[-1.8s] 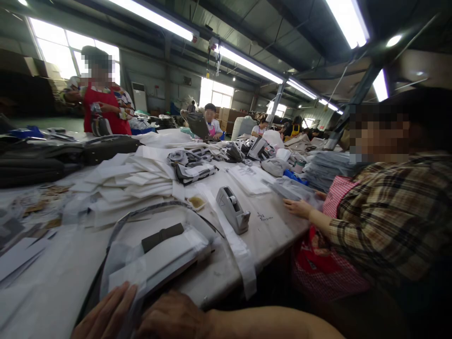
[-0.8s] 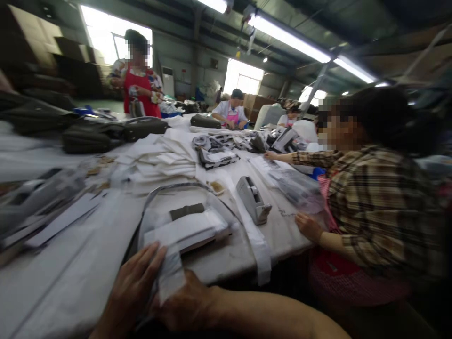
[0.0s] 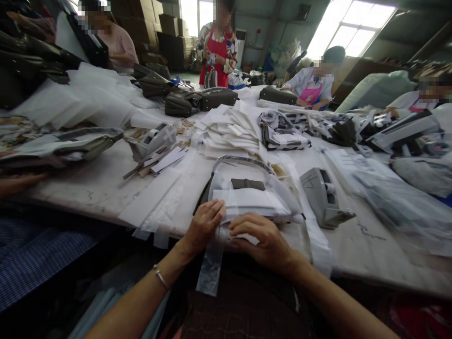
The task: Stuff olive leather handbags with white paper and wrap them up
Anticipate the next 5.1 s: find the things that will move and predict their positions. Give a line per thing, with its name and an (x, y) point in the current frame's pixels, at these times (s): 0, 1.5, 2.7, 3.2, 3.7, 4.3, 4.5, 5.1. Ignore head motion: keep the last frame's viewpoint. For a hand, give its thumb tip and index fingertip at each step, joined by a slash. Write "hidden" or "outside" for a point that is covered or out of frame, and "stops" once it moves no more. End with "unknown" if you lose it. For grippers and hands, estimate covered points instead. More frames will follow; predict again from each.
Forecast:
translucent white wrapping strip: (211, 262) hidden hidden hidden (215, 199) (219, 197) stops

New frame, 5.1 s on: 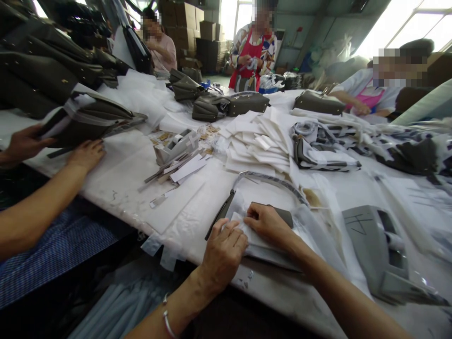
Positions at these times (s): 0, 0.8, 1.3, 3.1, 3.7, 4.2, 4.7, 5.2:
translucent white wrapping strip: (238, 220) (246, 221) (252, 224) hidden (243, 219) (243, 220) (237, 216) hidden
piece of clear tape: hidden hidden (411, 264) hidden (243, 208) (243, 209) hidden hidden
left hand: (247, 240)/(249, 239) (252, 250)/(251, 232) (257, 253)/(253, 233) unknown
right hand: (247, 219)/(249, 221) (444, 258)/(437, 256) (413, 259)/(417, 261) unknown

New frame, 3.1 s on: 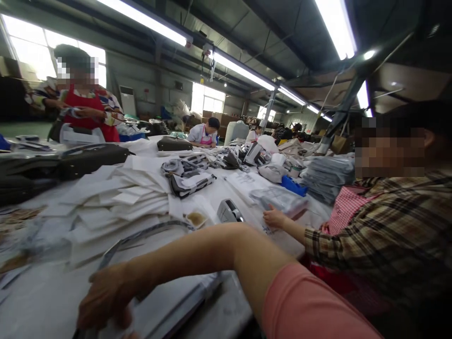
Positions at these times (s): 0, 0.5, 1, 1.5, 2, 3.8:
translucent white wrapping strip: hidden (116, 332) outside outside hidden hidden

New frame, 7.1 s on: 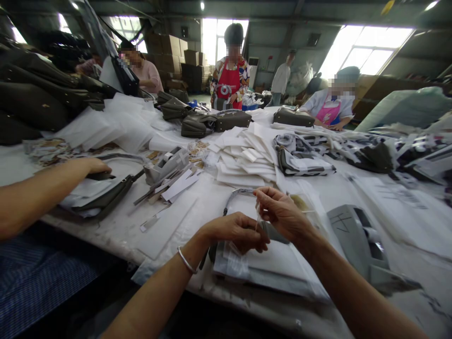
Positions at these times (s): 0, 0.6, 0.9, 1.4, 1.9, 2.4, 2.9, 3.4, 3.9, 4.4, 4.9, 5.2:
brown hang tag with string: (261, 231) (244, 219) (251, 227) (229, 207) (228, 205) (226, 204) (220, 200) (221, 199) (224, 200) (219, 194) (226, 213) (220, 219)
left hand: (266, 237)/(268, 240) (255, 202)/(251, 207) (237, 192)/(238, 193) (225, 204)/(232, 204) (229, 204)/(233, 200) (224, 203)/(228, 204) (223, 195)/(223, 200) (223, 191)/(223, 196) (225, 194)/(223, 194) (211, 187)/(213, 192) (219, 193)/(221, 199) (186, 186)/(187, 189)
right hand: (257, 192)/(257, 198) (250, 202)/(250, 201) (251, 205)/(257, 214) (236, 210)/(241, 211) (229, 207)/(232, 208) (232, 207)/(232, 205) (240, 208)/(238, 201) (222, 196)/(225, 196) (223, 197)/(226, 196) (223, 199)/(225, 199) (228, 205)/(225, 206) (228, 211)/(222, 214)

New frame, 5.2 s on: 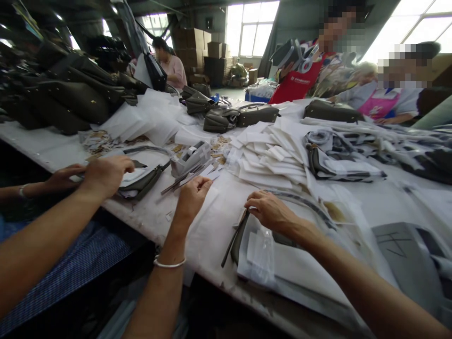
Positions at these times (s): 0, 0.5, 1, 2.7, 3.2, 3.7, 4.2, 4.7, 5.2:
narrow paper strip: hidden (192, 188) (203, 181) (314, 243) (314, 243) (315, 242) (315, 241) (317, 244) (321, 242)
coiled wrapped shoulder strap: hidden hidden hidden hidden hidden (241, 134) (283, 208) (274, 212) (269, 201)
left hand: (211, 182)/(211, 184) (182, 200)/(181, 198) (193, 190)/(193, 187) (236, 159)/(232, 155) unknown
right hand: (251, 211)/(244, 213) (246, 272)/(239, 273) (248, 275)/(239, 269) (301, 252)/(294, 257) unknown

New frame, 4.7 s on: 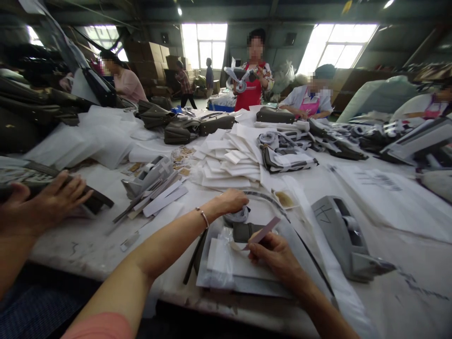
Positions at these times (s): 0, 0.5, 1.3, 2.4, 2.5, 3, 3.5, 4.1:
narrow paper strip: (261, 234) (264, 232) (240, 209) (240, 206) (241, 206) (232, 199) (239, 196) (234, 206)
coiled wrapped shoulder strap: (237, 213) (232, 203) (232, 203) (235, 205) (235, 207) (229, 204) (237, 201) (235, 209)
left hand: (241, 206)/(243, 207) (230, 196)/(228, 191) (229, 197)/(230, 193) (232, 185)/(230, 198) (233, 187)/(232, 200) (236, 193)/(230, 200) (234, 194)/(236, 200) (241, 211)/(236, 203)
right hand: (248, 244)/(249, 246) (250, 243)/(250, 243) (237, 206)/(235, 209) (239, 197)/(235, 200) (239, 198)/(235, 200) (238, 206)/(230, 207) (238, 201)/(241, 198) (241, 207)/(240, 209)

